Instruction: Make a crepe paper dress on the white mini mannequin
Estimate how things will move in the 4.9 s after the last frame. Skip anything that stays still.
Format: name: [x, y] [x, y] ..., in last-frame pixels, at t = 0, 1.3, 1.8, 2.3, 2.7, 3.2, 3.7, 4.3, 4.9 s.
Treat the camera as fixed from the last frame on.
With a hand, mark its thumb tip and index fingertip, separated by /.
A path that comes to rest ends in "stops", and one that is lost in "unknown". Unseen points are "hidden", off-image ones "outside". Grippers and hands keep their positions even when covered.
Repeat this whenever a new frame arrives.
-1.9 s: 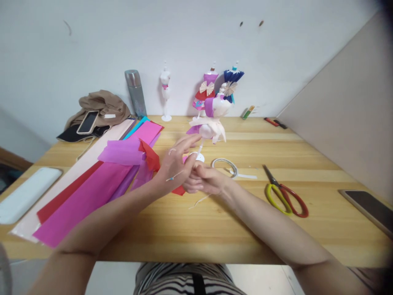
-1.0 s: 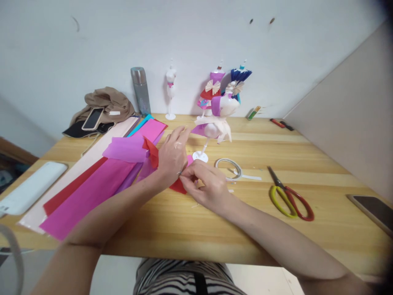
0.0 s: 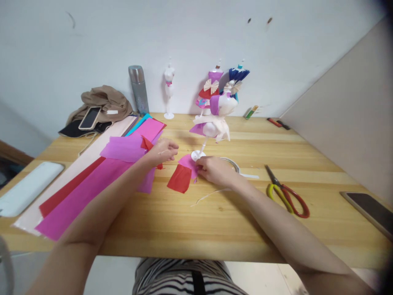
small pink crepe paper piece: [190, 165] [196, 166] [197, 152] [197, 151] [202, 152] [196, 160] [198, 158] [197, 157] [201, 161]
left hand: [178, 153]/[179, 149] [194, 165]/[197, 157] [192, 150]/[186, 146] [190, 149]/[197, 142] [195, 148]/[191, 150] [196, 151]/[193, 151] [197, 152]/[190, 152] [195, 151]/[187, 151] [198, 151]/[196, 154]
right hand: [201, 168]/[198, 171] [204, 157]/[206, 158] [206, 152]/[209, 148] [207, 153]/[205, 146] [208, 152]/[210, 154] [206, 153]/[211, 156] [213, 150]/[216, 155] [221, 145]/[219, 155] [210, 157]/[215, 163]

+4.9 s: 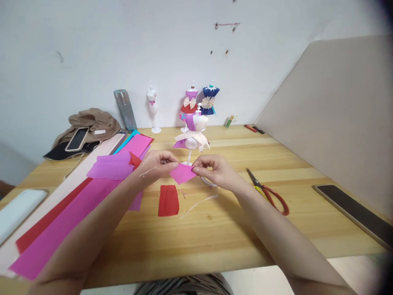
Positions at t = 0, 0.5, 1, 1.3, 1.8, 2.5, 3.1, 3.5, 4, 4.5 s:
small pink crepe paper piece: [183, 173] [205, 151] [208, 151] [197, 158] [186, 159] [169, 165] [175, 156] [191, 148] [192, 152] [188, 155]
white mini mannequin with purple and pale pink paper dress: [193, 136] [193, 136] [193, 136] [193, 136] [192, 138] [185, 138] [189, 134] [189, 130] stops
left hand: [179, 164]/[178, 166] [199, 142]/[200, 146] [202, 143]/[198, 147] [195, 148]/[186, 153] [183, 151]/[177, 155] [169, 156]/[164, 161] [175, 148]/[167, 151] [191, 140]/[186, 144] [194, 143]/[187, 146] [191, 145]/[186, 149]
right hand: [190, 169]/[196, 174] [213, 147]/[220, 153] [220, 137]/[223, 143] [216, 114]/[211, 106] [194, 108]/[196, 111] [188, 107]/[191, 112] [187, 108]/[184, 108] [187, 107]/[183, 105] [199, 100]/[193, 95] [190, 148]/[193, 151]

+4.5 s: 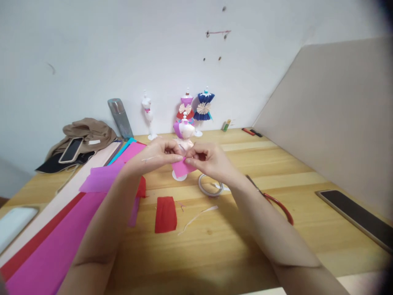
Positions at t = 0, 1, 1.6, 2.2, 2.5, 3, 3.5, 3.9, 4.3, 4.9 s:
small pink crepe paper piece: [183, 168] [188, 163] [186, 151] [186, 154] [187, 155] [184, 153] [184, 152] [177, 166] [173, 164] [177, 158]
white mini mannequin with purple and pale pink paper dress: [184, 141] [184, 141] [185, 139] [185, 140] [184, 139] [182, 141] [182, 141] [177, 151] [174, 148] [177, 142]
left hand: [185, 158]/[180, 162] [187, 157]/[184, 157] [181, 140]/[177, 129] [191, 143]/[188, 135] [192, 140]/[188, 134] [188, 141]/[185, 133] [187, 142]/[185, 132] [177, 153]/[180, 143] [175, 151]/[176, 142] [181, 144]/[179, 137]
right hand: [185, 161]/[189, 164] [187, 158]/[193, 163] [189, 148]/[192, 154] [188, 148]/[191, 153] [198, 142]/[199, 150] [194, 156]/[199, 161] [194, 156]/[199, 160] [200, 156]/[205, 160] [198, 161]/[204, 166] [185, 159]/[185, 164]

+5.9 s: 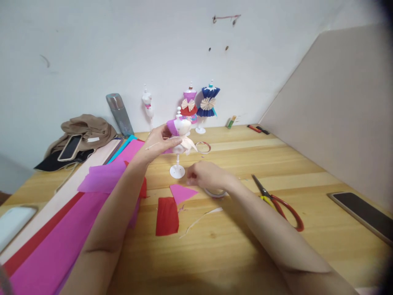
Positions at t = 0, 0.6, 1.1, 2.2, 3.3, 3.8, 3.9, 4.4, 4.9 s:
small pink crepe paper piece: [181, 193] [181, 193] [181, 193] [181, 193] [182, 160] [186, 163] [185, 169] [195, 170] [189, 169]
left hand: [184, 141]/[183, 129] [184, 140]/[183, 132] [184, 140]/[182, 135] [185, 142]/[185, 132] [180, 150]/[175, 157] [183, 147]/[176, 149] [187, 158]/[182, 155] [195, 162]/[184, 170] [189, 151]/[183, 156]
right hand: [188, 180]/[191, 181] [185, 147]/[196, 158] [185, 156]/[186, 153] unknown

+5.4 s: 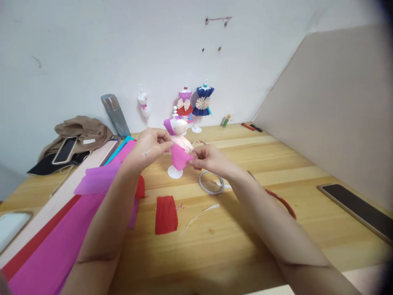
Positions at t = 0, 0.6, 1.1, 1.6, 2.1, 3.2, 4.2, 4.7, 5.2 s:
small pink crepe paper piece: [180, 157] [182, 156] [183, 158] [184, 169] [184, 157] [183, 160] [185, 157] [183, 157] [182, 156]
left hand: [175, 144]/[171, 149] [175, 142]/[173, 148] [176, 146]/[173, 151] [185, 162]/[180, 166] [175, 142]/[174, 147] [176, 144]/[175, 150] [177, 141]/[176, 145] stops
right hand: [185, 164]/[195, 166] [187, 162]/[197, 164] [189, 160]/[197, 164] [190, 166]/[199, 168] [191, 162]/[202, 166] [191, 144]/[189, 134] [180, 151]/[178, 132] [175, 144]/[175, 134] [175, 141]/[175, 136]

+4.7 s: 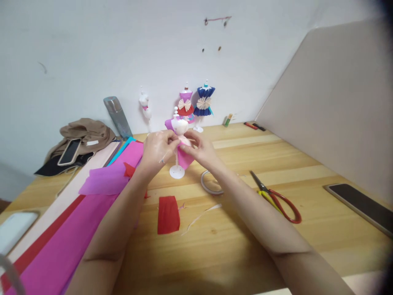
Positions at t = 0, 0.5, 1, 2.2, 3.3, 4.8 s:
small pink crepe paper piece: [185, 157] [184, 156] [182, 157] hidden [149, 174] [174, 152]
white mini mannequin with purple and pale pink paper dress: [179, 137] [179, 137] [176, 137] hidden [152, 150] [165, 135]
left hand: [176, 140]/[178, 144] [178, 139]/[178, 142] [176, 137]/[166, 129] unknown
right hand: [176, 144]/[177, 134] [177, 142]/[177, 137] [176, 142]/[178, 138] [197, 132]/[195, 128] [190, 143]/[186, 136] [241, 185]/[243, 189]

